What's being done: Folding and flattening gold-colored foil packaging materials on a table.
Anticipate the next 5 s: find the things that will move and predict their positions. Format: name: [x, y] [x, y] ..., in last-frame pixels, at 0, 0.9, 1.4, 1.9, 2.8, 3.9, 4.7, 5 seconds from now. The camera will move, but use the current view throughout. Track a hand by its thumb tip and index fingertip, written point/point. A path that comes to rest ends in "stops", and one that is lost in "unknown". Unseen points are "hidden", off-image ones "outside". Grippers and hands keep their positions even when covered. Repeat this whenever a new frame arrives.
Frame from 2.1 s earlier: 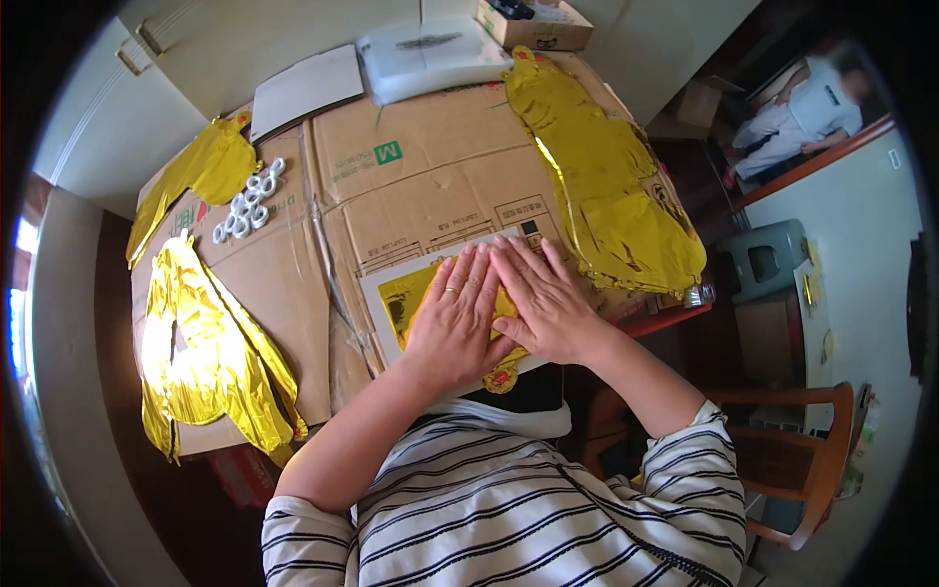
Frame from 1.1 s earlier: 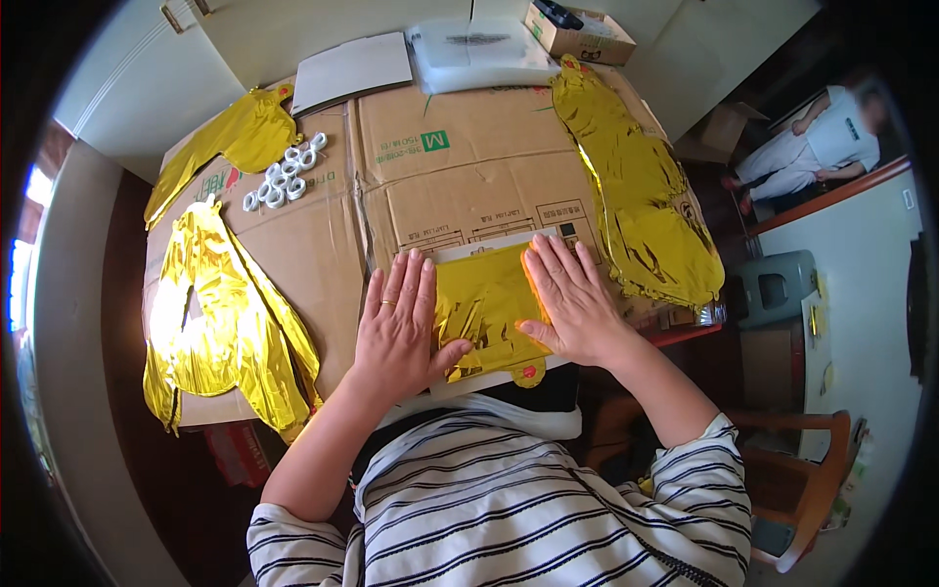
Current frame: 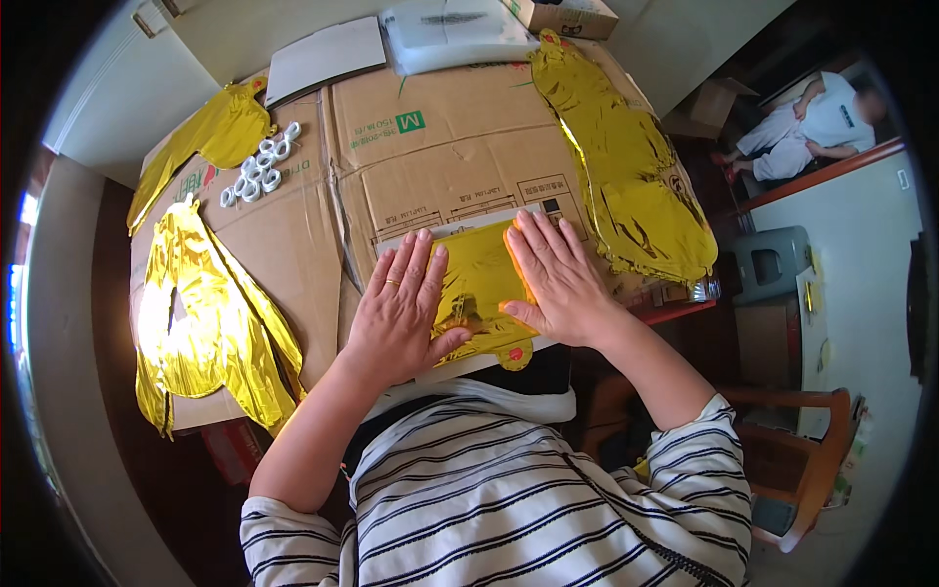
left hand: [468, 331]/[437, 246] [470, 352]/[436, 246] [473, 343]/[438, 248] [479, 338]/[460, 252] [479, 324]/[474, 291] [488, 335]/[475, 286] [463, 334]/[462, 299] [461, 329]/[462, 296]

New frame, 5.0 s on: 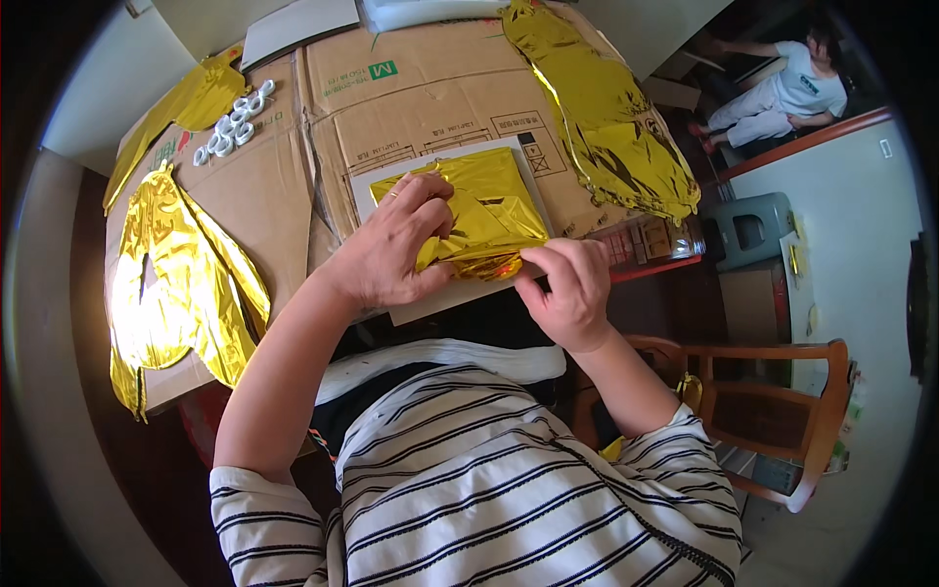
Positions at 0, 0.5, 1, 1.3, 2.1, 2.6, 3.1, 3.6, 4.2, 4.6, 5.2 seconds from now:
folded gold foil balloon: [464, 211] [463, 209] [465, 210] [465, 209] [468, 214] [465, 217] [457, 224] [457, 221] [467, 213] [455, 193] [456, 194]
left hand: [439, 265]/[439, 229] [443, 265]/[441, 227] [443, 266]/[443, 228] [442, 262]/[440, 230] [467, 265]/[449, 219] [466, 271]/[467, 192] [469, 269]/[440, 175] [478, 269]/[425, 177] unknown
right hand: [521, 270]/[529, 255] [498, 285]/[491, 268] [494, 278]/[481, 260] [490, 279]/[478, 255] [508, 285]/[502, 266] [491, 225]/[496, 161] [476, 230]/[482, 163] [482, 231]/[482, 162] [487, 227]/[485, 158] [476, 203]/[472, 138] [480, 211]/[475, 143]

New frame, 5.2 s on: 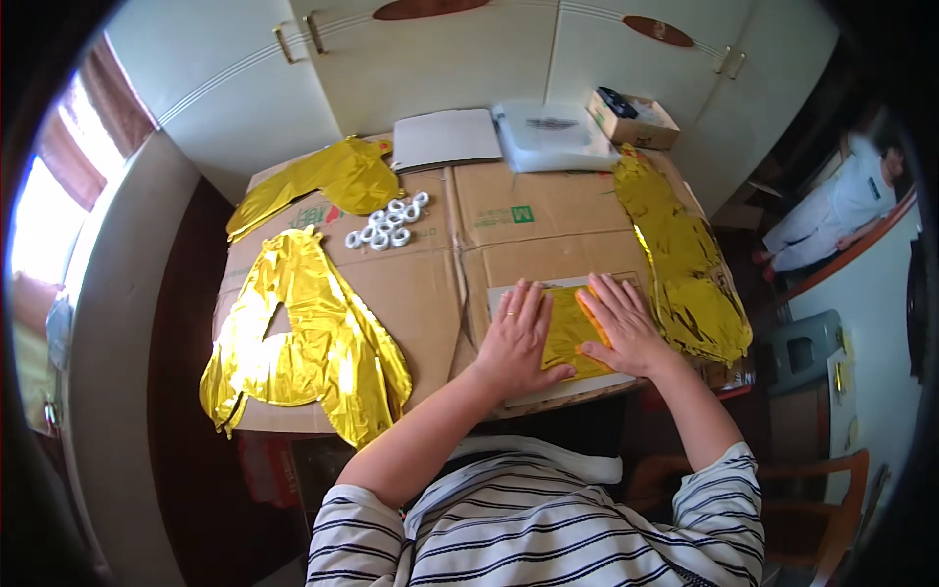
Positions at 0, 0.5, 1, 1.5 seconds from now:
small white ribbon roll: [421, 200] [421, 200] [430, 198] [577, 284]
right hand: [582, 347]/[585, 291] [501, 228]/[495, 220] [435, 199]/[436, 200] [580, 290]/[577, 288]

